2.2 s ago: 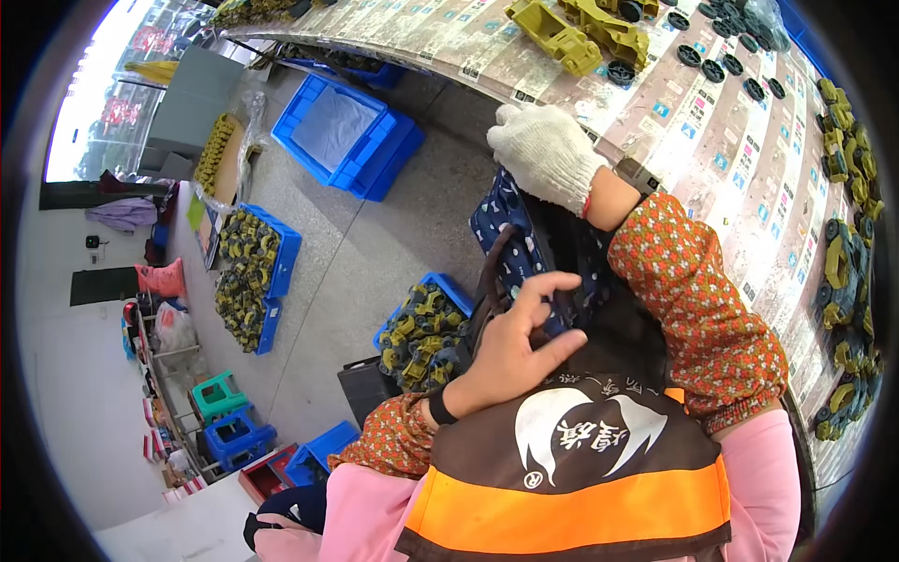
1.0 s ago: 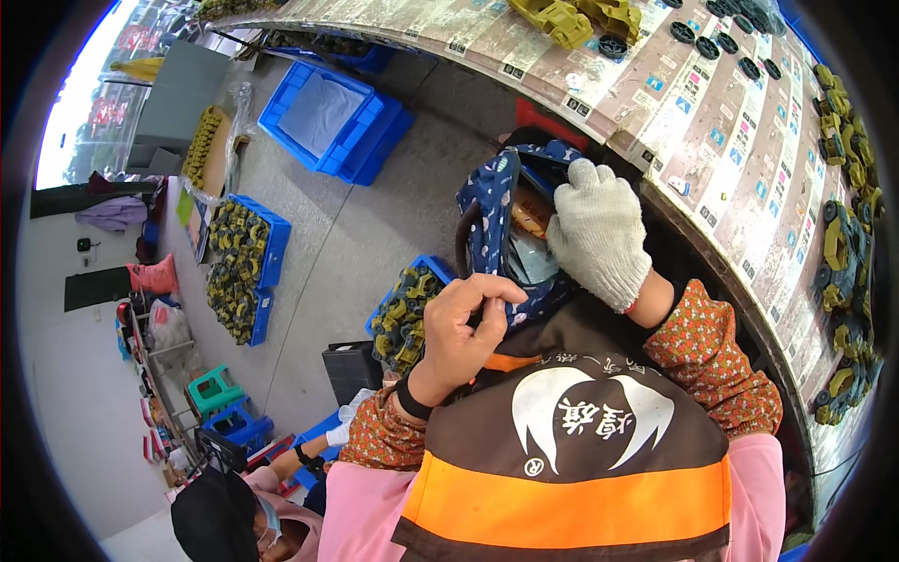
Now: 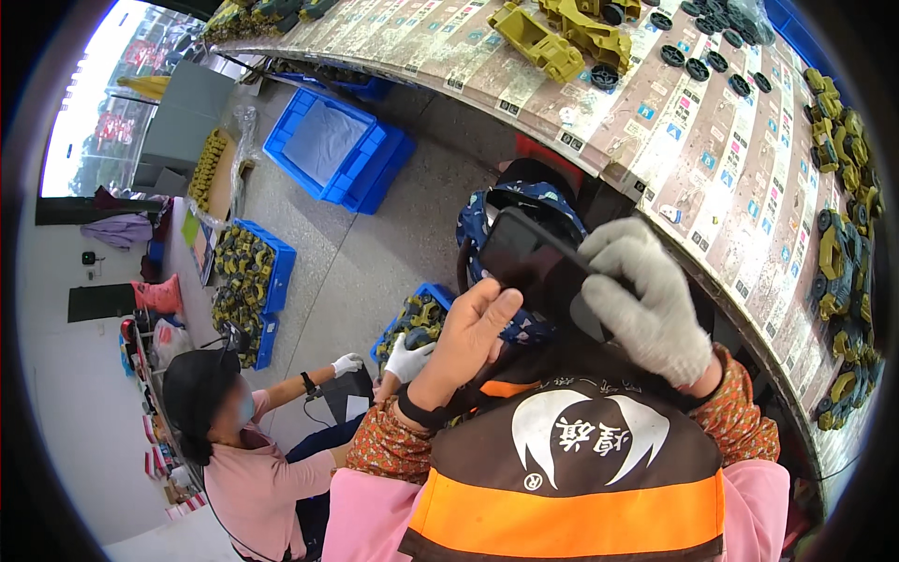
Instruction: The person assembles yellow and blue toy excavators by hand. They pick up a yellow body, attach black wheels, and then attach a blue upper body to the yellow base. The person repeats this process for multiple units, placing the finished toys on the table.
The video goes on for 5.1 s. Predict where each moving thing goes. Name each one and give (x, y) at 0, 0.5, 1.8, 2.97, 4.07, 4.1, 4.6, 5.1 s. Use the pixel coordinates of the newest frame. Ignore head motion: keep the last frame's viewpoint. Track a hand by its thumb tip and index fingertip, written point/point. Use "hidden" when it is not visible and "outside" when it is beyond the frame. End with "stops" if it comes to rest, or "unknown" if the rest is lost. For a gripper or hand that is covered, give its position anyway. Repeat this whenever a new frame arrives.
black smartphone: (545, 271) (524, 279) (534, 283) (535, 286) (532, 288) stops
left hand: (512, 291)/(525, 280) (490, 272)/(511, 277) (511, 278)/(521, 276) (519, 289)/(526, 279) stops
right hand: (594, 290)/(601, 279) (561, 327)/(572, 283) (568, 307)/(573, 261) (570, 305)/(570, 260) (567, 310)/(566, 266) (566, 310)/(566, 266) (566, 312)/(565, 266) (563, 320)/(562, 271)

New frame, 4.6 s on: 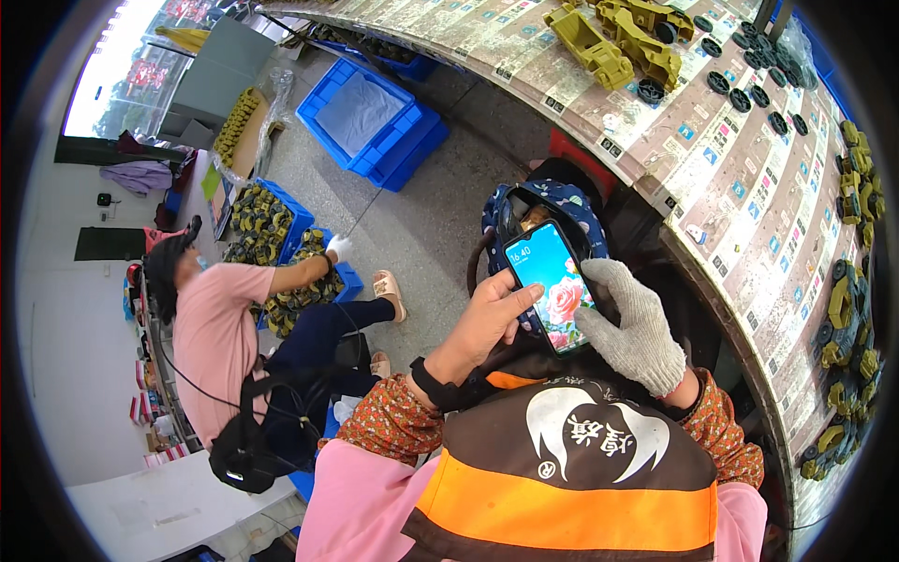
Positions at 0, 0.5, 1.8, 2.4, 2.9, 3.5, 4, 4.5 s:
navy patterned zip bag: (538, 236) (538, 236) (527, 253) (530, 260) (540, 274) (526, 285) (537, 279) (544, 266)
left hand: (537, 286)/(543, 282) (535, 288)/(540, 285) (478, 284)/(491, 275) (503, 316)/(518, 312) (520, 338)/(532, 327) (469, 217)/(482, 199) (520, 202)/(529, 191) (504, 199)/(518, 193)
right hand: (581, 314)/(587, 269) (577, 321)/(583, 273) (544, 278)/(539, 262) (544, 242)/(534, 229) (513, 208)/(526, 200) (528, 203)/(531, 194) (538, 218)/(542, 205) (560, 362)/(559, 350)

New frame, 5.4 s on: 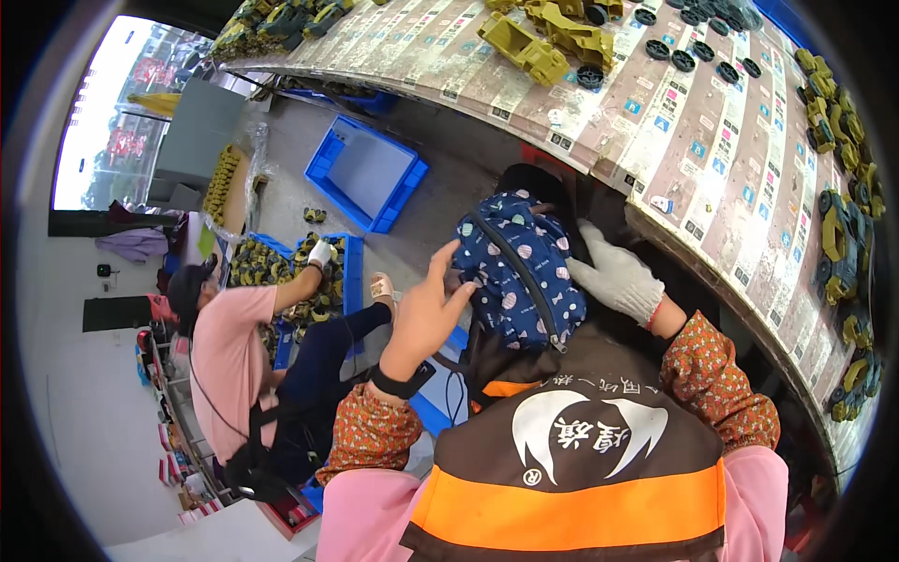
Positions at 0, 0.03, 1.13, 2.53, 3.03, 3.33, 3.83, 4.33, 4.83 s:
navy patterned zip bag: (520, 270) (520, 268) (751, 416) hidden hidden hidden hidden hidden hidden
yellow toy vehicle body: (577, 38) (577, 38) (577, 38) (577, 38) (577, 38) (592, 40) (577, 24) (642, 98) (645, 81)
left hand: (470, 284)/(456, 245) (469, 288)/(456, 249) (534, 296)/(565, 269) (665, 235)/(669, 226) (552, 100)/(545, 82) (595, 38)/(567, 8) (609, 61)/(596, 26) (565, 42)/(550, 18) (649, 97)/(629, 69)
right hand: (570, 263)/(589, 222) (570, 263)/(590, 217) (693, 453)/(692, 360) (705, 359)/(712, 357) (696, 391)/(703, 388) (695, 411)/(702, 407) (739, 377)/(742, 350) (667, 191)/(667, 172) (659, 160)/(648, 142)

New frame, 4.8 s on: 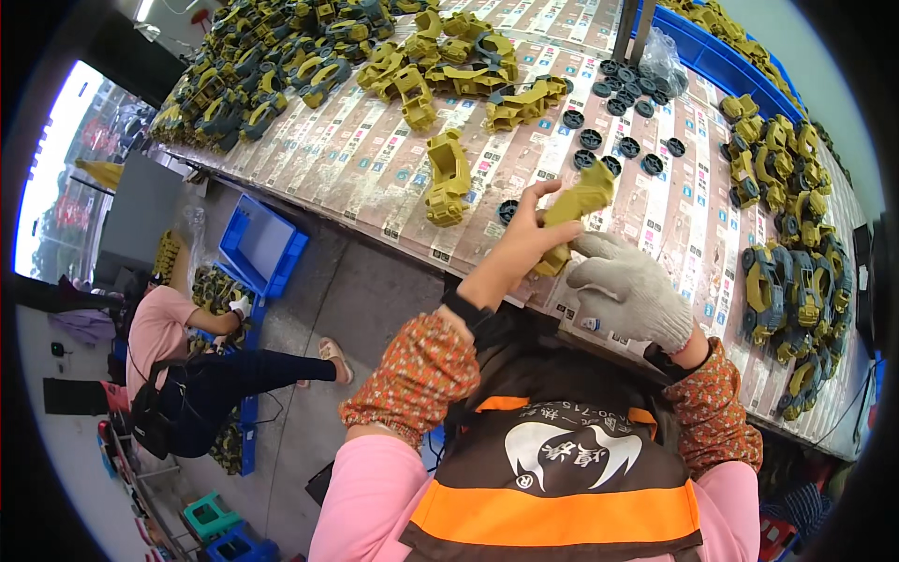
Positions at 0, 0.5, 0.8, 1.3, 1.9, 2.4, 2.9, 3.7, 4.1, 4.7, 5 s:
yellow toy vehicle body: (573, 214) (451, 277) (479, 297) (569, 324) (577, 322) (581, 326) (537, 287) (551, 276) (557, 274) (567, 280) (573, 284)
black toy wheel: (510, 212) (507, 209) (548, 238) (610, 270) (616, 288) (619, 296) (547, 227) (553, 214) (559, 214) (588, 234) (599, 237)
black toy wheel: (610, 166) (610, 166) (610, 166) (610, 166) (610, 166) (610, 166) (606, 163) (594, 302) (597, 301) hidden hidden
left hand: (577, 225)/(557, 187) (446, 279)/(459, 251) (464, 278)/(489, 262) (583, 312)/(574, 296) (592, 328)/(577, 291) (596, 330)/(575, 295) (533, 257)/(545, 260) (555, 254)/(547, 240) (565, 258)/(553, 238) (584, 284)/(557, 244) (592, 288)/(569, 247)
right hand: (587, 290)/(576, 277) (512, 214)/(521, 201) (552, 240)/(554, 228) (610, 282)/(607, 256) (622, 306)/(620, 278) (624, 310)/(611, 295) (609, 166)/(616, 162) (597, 316)/(599, 288) (598, 317)/(601, 287) (596, 347)/(596, 305) (599, 350)/(596, 309)

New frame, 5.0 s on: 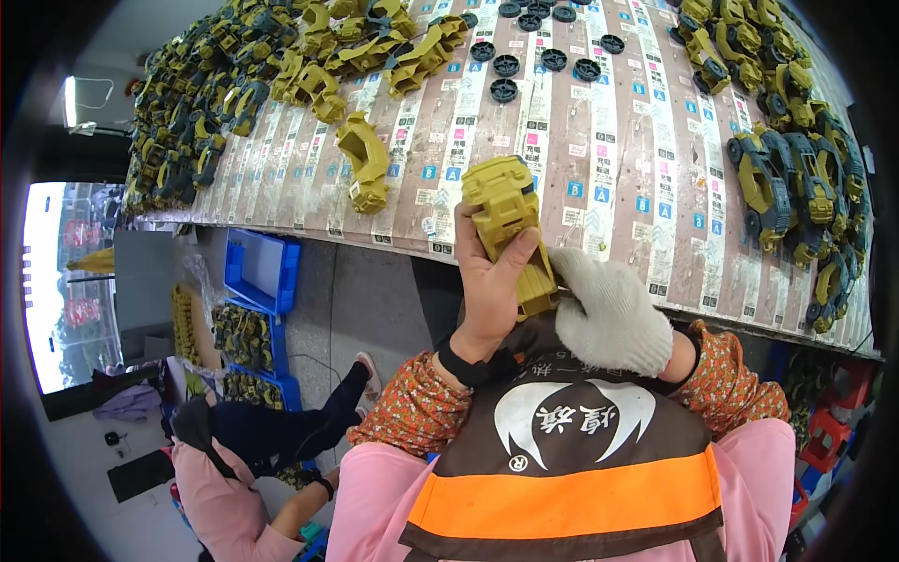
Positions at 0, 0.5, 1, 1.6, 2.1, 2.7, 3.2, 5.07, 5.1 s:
yellow toy vehicle body: (510, 236) (547, 273) (499, 211) (500, 226) (530, 241) (548, 246) (525, 196) (509, 205) (505, 202)
black toy wheel: (525, 174) hidden hidden hidden hidden (523, 216) hidden hidden hidden
black toy wheel: (586, 69) (586, 69) (586, 69) (580, 99) (559, 188) (586, 216) (539, 147) hidden hidden
left hand: (534, 234)/(499, 195) (539, 249)/(541, 210) (491, 192)/(499, 171) (484, 196)/(498, 183) (539, 226)/(515, 190) (569, 252)/(527, 183) (532, 172)/(524, 157) (525, 195)/(492, 165) (521, 195)/(493, 168)
right hand: (567, 300)/(552, 254) (594, 269)/(571, 214) (586, 169)/(587, 160) (578, 105)/(588, 97) (567, 205)/(561, 174) (591, 231)/(583, 212) (621, 59)/(616, 55) (566, 268)/(574, 249) (565, 266)/(574, 249)

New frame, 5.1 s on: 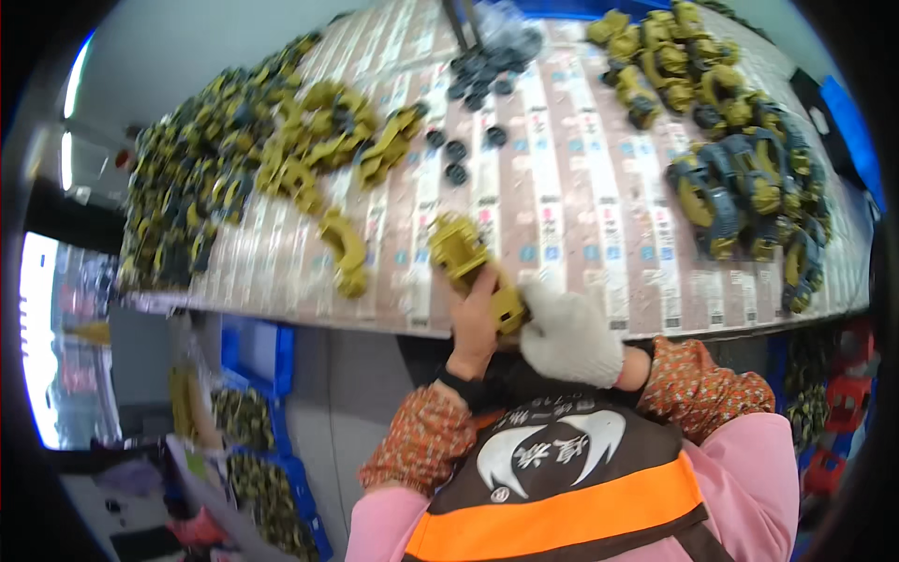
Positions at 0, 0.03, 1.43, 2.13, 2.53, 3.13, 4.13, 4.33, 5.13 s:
yellow toy vehicle body: (476, 274) (473, 272) (651, 41) (604, 26) stops
bunch of black toy wheels: (482, 74) (482, 74) (482, 74) (469, 77) (484, 90) (505, 161) stops
yellow toy body with blue-grey part: (389, 145) (389, 145) (389, 145) (389, 145) (389, 145) (389, 145) (392, 148) (395, 154) (371, 176)
left hand: (486, 264)/(456, 241) (483, 264)/(458, 244) (468, 284)/(471, 270) (481, 286)/(485, 268) (483, 294)/(487, 276) (486, 297)/(489, 279) (481, 280)/(486, 265) (482, 279)/(488, 263) (476, 274)/(479, 260)
right hand: (530, 321)/(535, 304) (528, 320)/(535, 303) (647, 60)/(667, 49) (467, 74)/(470, 54) (457, 80)/(462, 69) (501, 79)/(506, 73) (421, 117)/(407, 99) (431, 136)/(426, 118) (412, 170)/(400, 147)

